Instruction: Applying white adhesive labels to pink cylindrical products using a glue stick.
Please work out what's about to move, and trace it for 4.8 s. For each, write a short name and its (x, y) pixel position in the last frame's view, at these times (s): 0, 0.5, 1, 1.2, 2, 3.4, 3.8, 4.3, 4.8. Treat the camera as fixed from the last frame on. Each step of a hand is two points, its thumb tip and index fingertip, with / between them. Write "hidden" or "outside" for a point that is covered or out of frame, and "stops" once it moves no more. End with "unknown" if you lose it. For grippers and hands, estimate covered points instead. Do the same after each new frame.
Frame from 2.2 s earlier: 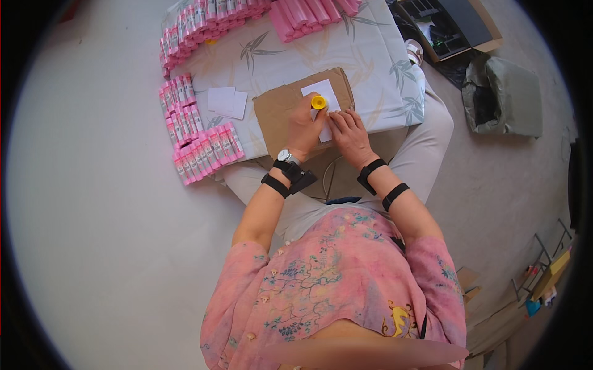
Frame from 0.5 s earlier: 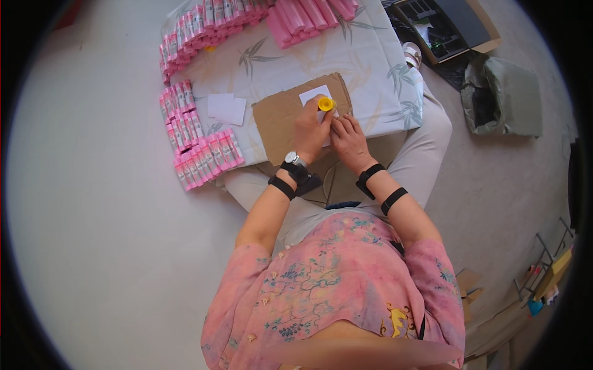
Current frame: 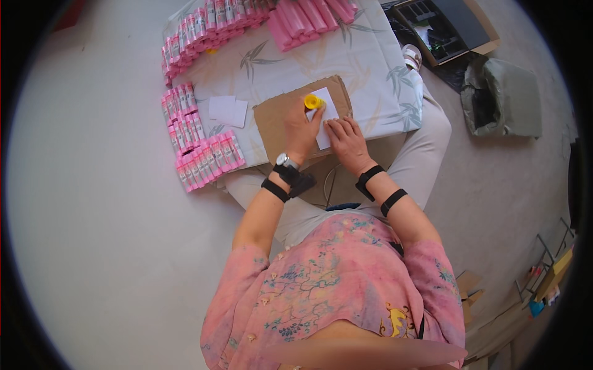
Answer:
yellow glue stick: (312, 103) (301, 97) (274, 81) (232, 74) (235, 82) hidden (234, 74) stops
left hand: (323, 108)/(314, 99) (310, 101)/(300, 91) (287, 84)/(276, 77) (244, 80)/(235, 71) (230, 83)/(233, 80) (242, 75)/(243, 67) (257, 68)/(259, 60) (286, 32)/(275, 35) (294, 31)/(283, 32)

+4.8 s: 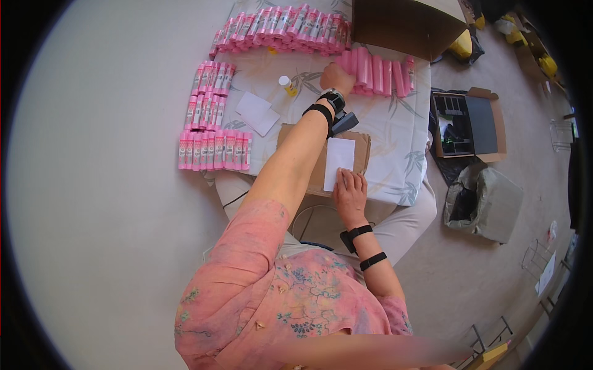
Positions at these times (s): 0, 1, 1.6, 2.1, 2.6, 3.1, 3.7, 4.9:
pink cylindrical roll: (346, 64) (333, 100) (304, 177) (332, 194) (340, 200) (346, 203) stops
left hand: (350, 77)/(340, 72) (328, 112)/(330, 108) (296, 197)/(299, 179) (323, 208)/(319, 194) (333, 209)/(332, 203) (339, 214)/(338, 200) (339, 213)/(339, 201) (338, 206)/(336, 201)
right hand: (339, 185)/(341, 170) (338, 180)/(341, 167) (342, 175)/(341, 163) (351, 179)/(341, 161) (361, 181)/(352, 173) (375, 175)/(371, 179) (381, 173)/(379, 177) (372, 187)/(369, 187)

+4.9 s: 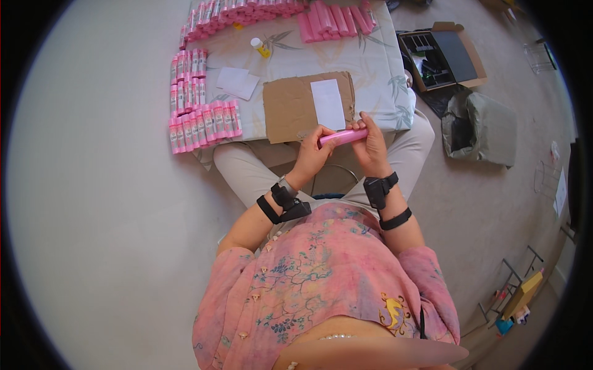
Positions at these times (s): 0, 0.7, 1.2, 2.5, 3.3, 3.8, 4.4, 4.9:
pink cylindrical roll: (344, 137) (343, 159) (368, 135) (338, 119) (289, 129) (288, 122) stops
white paper label: (328, 105) (328, 105) (328, 105) (281, 119) stops
left hand: (338, 140)/(335, 138) (334, 164)/(339, 153) (328, 134)/(329, 118) (289, 139)/(287, 134) (282, 135)/(282, 127) (279, 125)/(276, 123) stops
right hand: (366, 114)/(363, 115) (347, 158)/(339, 164) (372, 138)/(363, 133) (343, 122)/(334, 120) (298, 127)/(296, 121) (297, 116)/(296, 115) (298, 114)/(298, 112) (299, 112)/(299, 109)

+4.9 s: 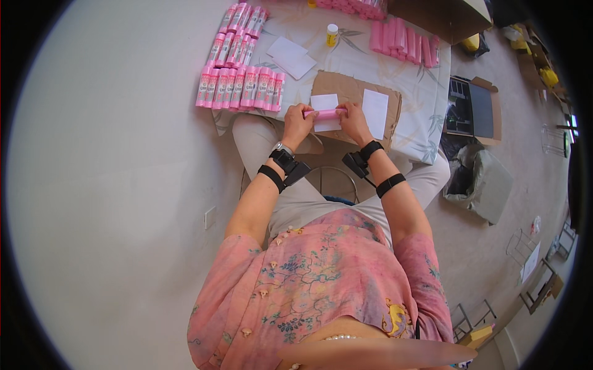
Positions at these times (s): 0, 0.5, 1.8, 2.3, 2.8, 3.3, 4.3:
left hand: (314, 112)/(309, 111) (316, 111)/(310, 108) (317, 122)/(312, 116) (317, 121)/(312, 113) (316, 120)/(312, 112) (317, 122)/(312, 112) (322, 129)/(322, 123)

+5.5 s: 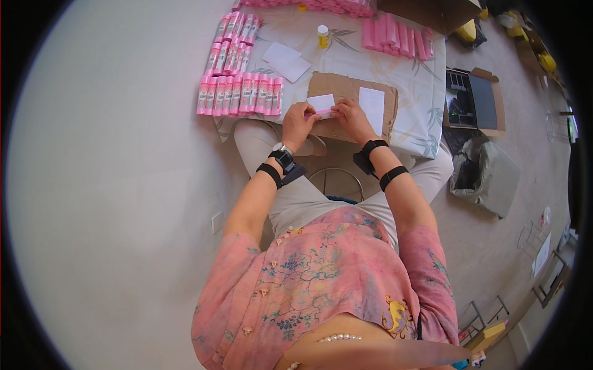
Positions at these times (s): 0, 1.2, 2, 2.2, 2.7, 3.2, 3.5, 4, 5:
pink cylindrical roll: (323, 115) (325, 117) (322, 113) (323, 113) (323, 112) (323, 109) (329, 88) (419, 96) (466, 145)
white paper label: (322, 107) (322, 110) (322, 106) (321, 105) (320, 105) (324, 103) (329, 84) (413, 77) (465, 130)
left hand: (318, 117)/(312, 114) (318, 115)/(314, 115) (318, 112)/(312, 111) (321, 116)/(320, 104) (321, 118)/(325, 104) (319, 111)/(323, 103) (323, 99)/(327, 89) (397, 108)/(421, 93) (448, 155)/(480, 147)
right hand: (334, 115)/(334, 109) (334, 113)/(332, 109) (334, 121)/(326, 111) (333, 120)/(326, 110) (337, 117)/(336, 108) (318, 114)/(316, 108) (328, 97)/(325, 87) (411, 111)/(414, 82) (456, 152)/(465, 126)

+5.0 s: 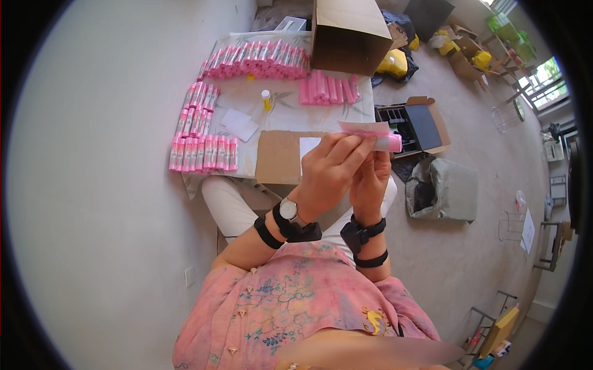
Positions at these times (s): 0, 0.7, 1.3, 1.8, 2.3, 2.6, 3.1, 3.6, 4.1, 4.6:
white paper label: (367, 133) (372, 137) (377, 137) (380, 137) (383, 140) stops
left hand: (357, 155)/(374, 136) (357, 151)/(371, 137) (361, 151)/(375, 137) (363, 151)/(374, 139) (368, 153)/(379, 141) (371, 156)/(379, 142) (369, 152)/(377, 140) (367, 150)/(377, 141) stops
right hand: (368, 153)/(371, 133) (371, 153)/(371, 133) (374, 153)/(377, 134) stops

